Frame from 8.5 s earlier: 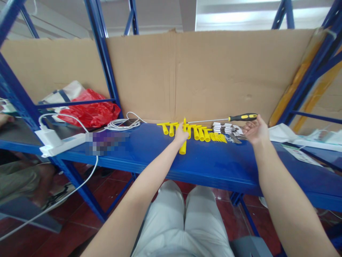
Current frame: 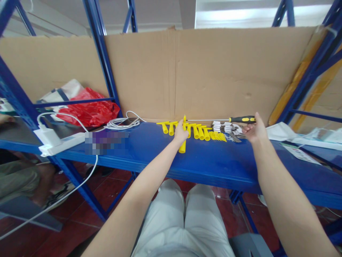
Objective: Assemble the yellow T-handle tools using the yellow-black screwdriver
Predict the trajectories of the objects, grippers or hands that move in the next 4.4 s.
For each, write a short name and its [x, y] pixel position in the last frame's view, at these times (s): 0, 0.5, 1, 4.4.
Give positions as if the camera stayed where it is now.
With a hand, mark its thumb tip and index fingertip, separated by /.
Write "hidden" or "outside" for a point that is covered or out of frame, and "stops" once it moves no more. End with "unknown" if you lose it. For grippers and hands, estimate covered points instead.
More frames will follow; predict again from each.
yellow-black screwdriver: [232, 120] [234, 122] [243, 124] [237, 141]
yellow T-handle scraper: [183, 138] [183, 133] [188, 129] [182, 102]
left hand: [187, 131]/[185, 118] [186, 129]/[187, 115] [192, 127]/[194, 121] [181, 100]/[184, 101]
right hand: [256, 113]/[254, 121] [253, 120]/[251, 122] [266, 117]/[265, 118] [214, 119]/[216, 121]

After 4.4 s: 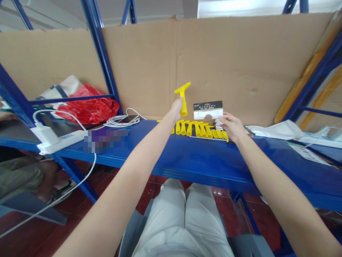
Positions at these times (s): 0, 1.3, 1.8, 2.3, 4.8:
yellow T-handle scraper: [183, 99] [202, 124] [208, 132] [211, 129] hidden
black-and-white packaging card: [208, 111] [203, 115] [205, 109] [198, 109] hidden
left hand: [182, 96]/[185, 97] [201, 110]/[201, 109] [198, 100]/[203, 107] [196, 109]/[195, 107] [195, 133]/[201, 134]
right hand: [217, 117]/[219, 119] [208, 118]/[214, 123] [210, 112]/[216, 117] [203, 116]/[209, 109] unknown

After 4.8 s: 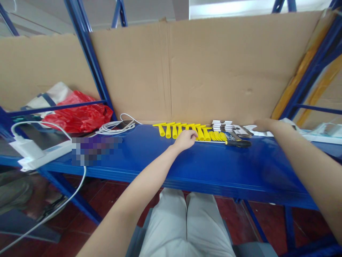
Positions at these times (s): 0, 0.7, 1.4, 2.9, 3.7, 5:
yellow T-handle scraper: [187, 128] [187, 128] [186, 130] [205, 132] [186, 139] [186, 139]
yellow plastic clamp plate: hidden [213, 135] [209, 133] [218, 117] [198, 132] [198, 132]
left hand: [192, 136]/[198, 138] [183, 138]/[187, 133] [184, 132]/[189, 129] [199, 139]/[201, 128] [191, 137]/[193, 130] [192, 138]/[194, 132]

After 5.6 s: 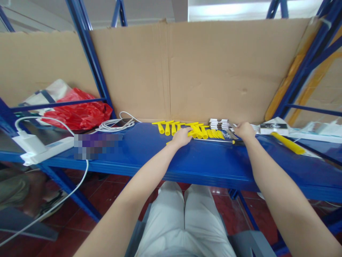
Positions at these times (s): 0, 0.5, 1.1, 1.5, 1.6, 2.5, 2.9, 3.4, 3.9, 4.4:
flat metal scraper blade: [235, 126] [200, 128] [201, 129] [201, 130] [201, 130] [203, 132] [207, 134] [209, 132] [205, 131] [203, 129]
left hand: [190, 136]/[193, 130] [191, 136]/[193, 129] [191, 135]/[194, 128] [190, 136]/[200, 129] [190, 136]/[200, 130] [194, 137]/[201, 132] [196, 139]/[206, 134] [197, 138]/[208, 132] [194, 136]/[204, 133] [194, 135]/[202, 130]
right hand: [231, 128]/[233, 128] [200, 129]/[207, 131] [201, 135]/[204, 133] [198, 136]/[206, 135] [198, 136]/[205, 136] [199, 136]/[203, 136] [203, 129]/[205, 130] [203, 127]/[207, 129] [202, 129]/[204, 129] [218, 127]/[215, 127]

